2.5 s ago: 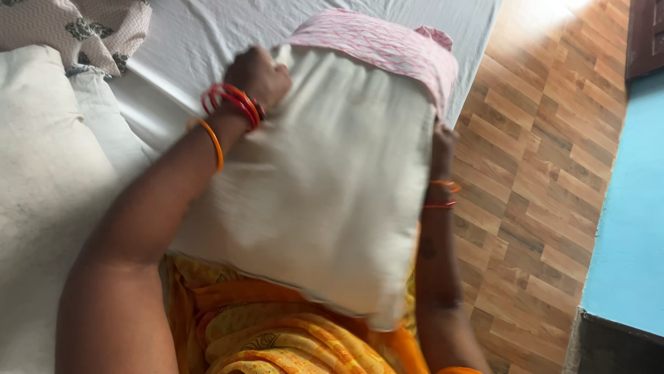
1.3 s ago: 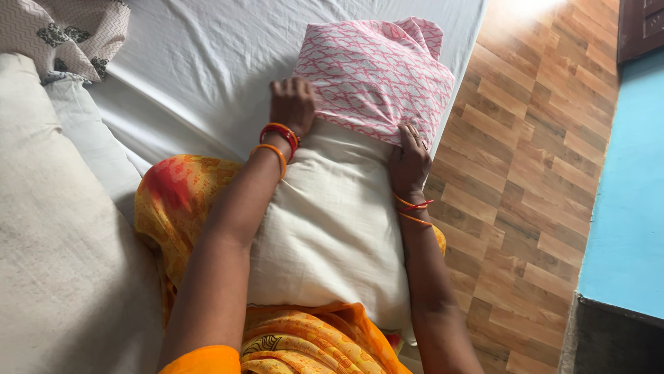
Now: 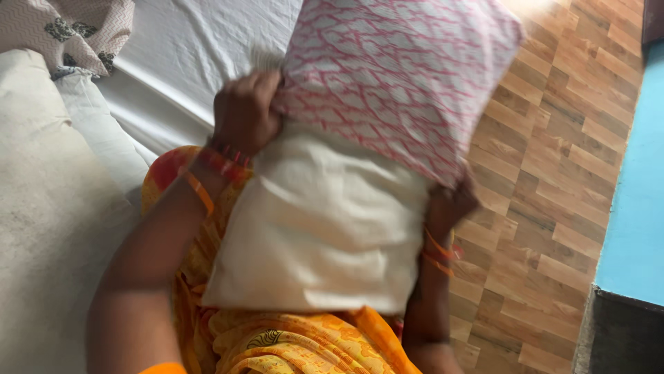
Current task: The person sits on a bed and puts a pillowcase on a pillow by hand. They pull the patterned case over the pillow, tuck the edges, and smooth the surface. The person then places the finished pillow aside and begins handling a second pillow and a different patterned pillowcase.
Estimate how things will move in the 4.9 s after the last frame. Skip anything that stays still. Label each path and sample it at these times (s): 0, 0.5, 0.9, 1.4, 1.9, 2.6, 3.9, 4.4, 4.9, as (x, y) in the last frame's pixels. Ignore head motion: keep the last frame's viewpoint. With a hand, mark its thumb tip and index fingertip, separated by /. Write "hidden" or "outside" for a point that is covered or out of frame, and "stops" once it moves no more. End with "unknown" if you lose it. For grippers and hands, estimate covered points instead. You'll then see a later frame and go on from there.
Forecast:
off-white pillow: (330, 208) (319, 176) (334, 141) (214, 139) (213, 122) (228, 136) (287, 194) (282, 189) (256, 159)
pink and white patterned pillowcase: (394, 75) (366, 66) (373, 53) (362, 66) (363, 62) (364, 72) (421, 34) (425, 57) (391, 74)
left hand: (277, 100)/(277, 84) (374, 258)/(390, 231) (311, 162)/(315, 146) (336, 203)/(322, 167) (353, 138)/(354, 118) (339, 167)/(341, 159) (391, 199)/(372, 168) (381, 199)/(377, 165) (349, 145)/(346, 120)
right hand: (451, 177)/(453, 161) (413, 153)/(407, 155) (421, 139)/(415, 133) (374, 138)/(372, 154) (369, 141)/(367, 157) (323, 130)/(345, 100) (373, 111)/(362, 82) (365, 127)/(357, 123) (322, 147)/(314, 123)

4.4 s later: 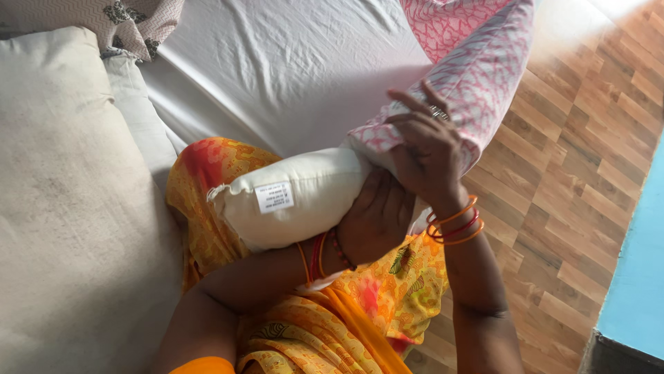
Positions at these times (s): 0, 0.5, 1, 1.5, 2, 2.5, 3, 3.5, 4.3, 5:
off-white pillow: (311, 189) (284, 159) (297, 167) (273, 149) (273, 151) (257, 137) (263, 139) (282, 157) (322, 203) (341, 218)
pink and white patterned pillowcase: (467, 81) (430, 93) (391, 88) (395, 94) (395, 95) (395, 97) (396, 95) (392, 90) (451, 83) (466, 103)
left hand: (405, 211)/(406, 176) (374, 157)/(374, 132) (298, 89)/(289, 83) (368, 185)/(364, 149) (353, 221)/(370, 182) (350, 188)/(365, 164) (358, 201)/(358, 187) (282, 74)/(256, 77) (392, 239)/(386, 211) (405, 261)/(410, 232)
right hand: (400, 140)/(393, 134) (355, 154)/(350, 130) (373, 176)/(393, 155) (377, 198)/(383, 180) (382, 192)/(385, 198) (365, 192)/(374, 200) (385, 154)/(389, 133) (350, 168)/(365, 143) (383, 164)/(410, 95) (410, 172)/(399, 162)

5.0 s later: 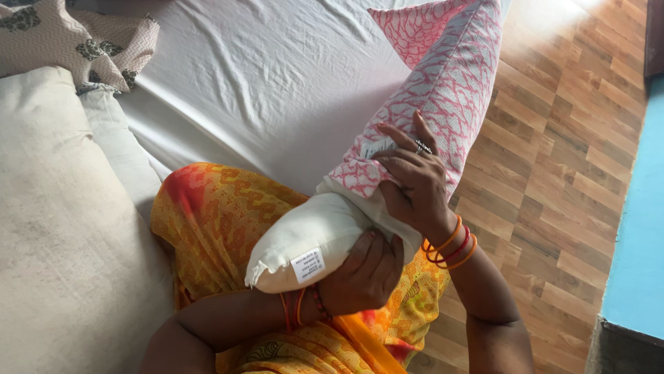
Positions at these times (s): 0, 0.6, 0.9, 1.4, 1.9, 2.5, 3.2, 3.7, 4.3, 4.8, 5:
off-white pillow: (324, 226) (303, 217) (298, 197) (307, 201) (288, 163) (261, 157) (252, 154) (270, 174) (305, 198) (329, 204) (329, 214)
pink and white patterned pillowcase: (434, 104) (399, 103) (374, 96) (372, 101) (375, 92) (377, 95) (373, 96) (368, 99) (375, 97) (391, 95) (397, 96)
left hand: (390, 264)/(392, 235) (334, 161)/(332, 148) (292, 132)/(282, 127) (288, 135)/(279, 127) (358, 231)/(350, 188) (341, 210)/(360, 184) (348, 214)/(355, 201) (246, 100)/(218, 78) (289, 160)/(265, 149) (360, 251)/(356, 231) (368, 269)/(371, 246)
right hand: (387, 176)/(375, 167) (332, 175)/(328, 148) (347, 185)/(365, 157) (386, 197)/(381, 195) (394, 179)/(395, 191) (369, 179)/(374, 195) (347, 164)/(360, 134) (332, 179)/(335, 152) (361, 197)/(369, 177) (369, 156)/(353, 125) (338, 166)/(328, 130)

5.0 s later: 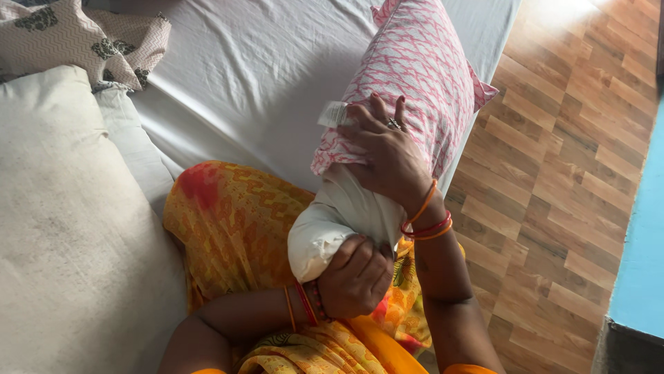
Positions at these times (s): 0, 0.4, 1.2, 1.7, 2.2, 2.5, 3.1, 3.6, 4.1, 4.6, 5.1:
off-white pillow: (342, 213) (312, 222) (315, 213) (319, 212) (284, 181) (273, 174) (267, 167) (253, 157) (263, 166) (282, 195) (326, 210)
pink and white patterned pillowcase: (410, 93) (406, 114) (375, 111) (376, 105) (377, 99) (377, 100) (374, 105) (371, 110) (373, 106) (372, 111) (376, 100)
left hand: (381, 269)/(384, 245) (370, 251)/(370, 236) (291, 161)/(275, 150) (295, 168)/(275, 148) (365, 264)/(377, 228) (350, 234)/(357, 205) (347, 226)/(357, 194) (352, 203)/(349, 174) (356, 211)/(356, 200) (262, 118)/(245, 129) (323, 191)/(296, 169)
right hand: (350, 165)/(340, 129) (344, 192)/(338, 187) (357, 201)/(360, 181) (387, 204)/(388, 197) (384, 197)/(387, 183) (386, 205)/(411, 183) (372, 210)/(373, 216) (364, 227)/(361, 236) (369, 163)/(382, 129) (333, 180)/(347, 151) (371, 198)/(387, 167)

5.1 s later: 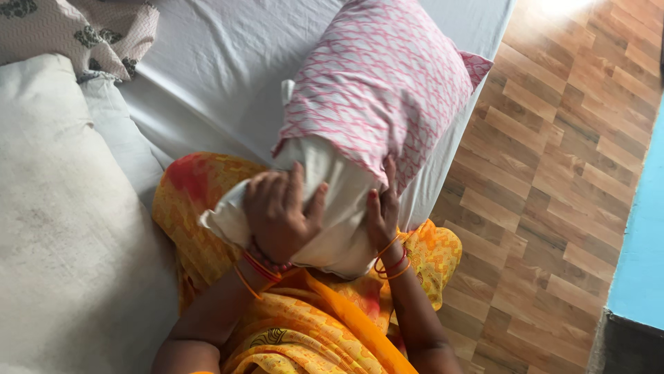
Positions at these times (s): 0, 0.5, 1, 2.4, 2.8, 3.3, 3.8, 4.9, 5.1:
off-white pillow: (327, 203) (326, 210) (310, 211) (291, 192) (301, 186) (291, 172) (289, 170) (273, 189) (295, 202)
pink and white patterned pillowcase: (379, 91) (404, 96) (406, 98) (377, 103) (377, 94) (380, 93) (375, 94) (379, 111) (380, 110)
left hand: (323, 184)/(297, 161) (377, 242)/(370, 217) (367, 224)/(364, 200) (343, 212)/(334, 180) (358, 239)/(385, 220) (371, 196)/(383, 166) (372, 201)/(379, 161) (335, 173)/(323, 149) (272, 125)/(248, 123)
right hand: (372, 191)/(389, 160) (378, 168)/(370, 122) (356, 172)/(345, 162) (397, 195)/(409, 174) (410, 180)/(426, 163) (409, 198)/(409, 181) (404, 193)/(412, 181) (342, 186)/(357, 158) (346, 192)/(359, 164)

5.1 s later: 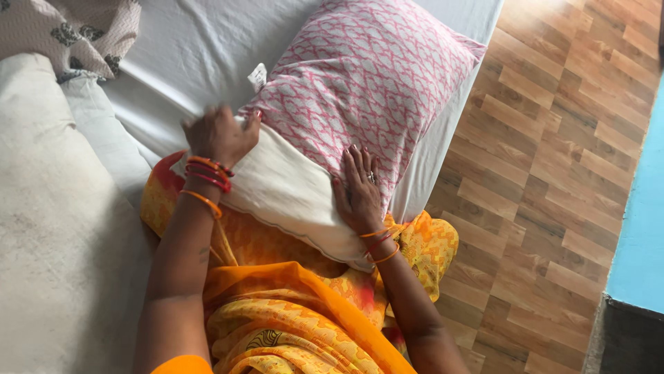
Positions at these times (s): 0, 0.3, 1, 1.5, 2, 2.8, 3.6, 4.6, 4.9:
off-white pillow: (285, 192) (304, 199) (316, 190) (340, 242) (311, 202) (297, 189) (273, 166) (283, 189) (286, 191)
pink and white patterned pillowcase: (368, 93) (370, 87) (389, 84) (386, 101) (364, 98) (359, 91) (363, 84) (358, 100) (366, 96)
left hand: (257, 113)/(232, 112) (300, 162)/(265, 135) (358, 218)/(351, 192) (350, 194)/(345, 177) (285, 146)/(272, 140) (370, 266)/(383, 231) (371, 188)/(379, 167) (379, 255)/(386, 220) (323, 177)/(313, 154)
right hand: (337, 180)/(349, 151) (338, 176)/(360, 140) (340, 149)/(330, 132) (327, 185)/(318, 179) (359, 183)/(366, 140) (405, 176)/(421, 155) (398, 186)/(402, 169) (390, 168)/(390, 160) (333, 166)/(353, 136)

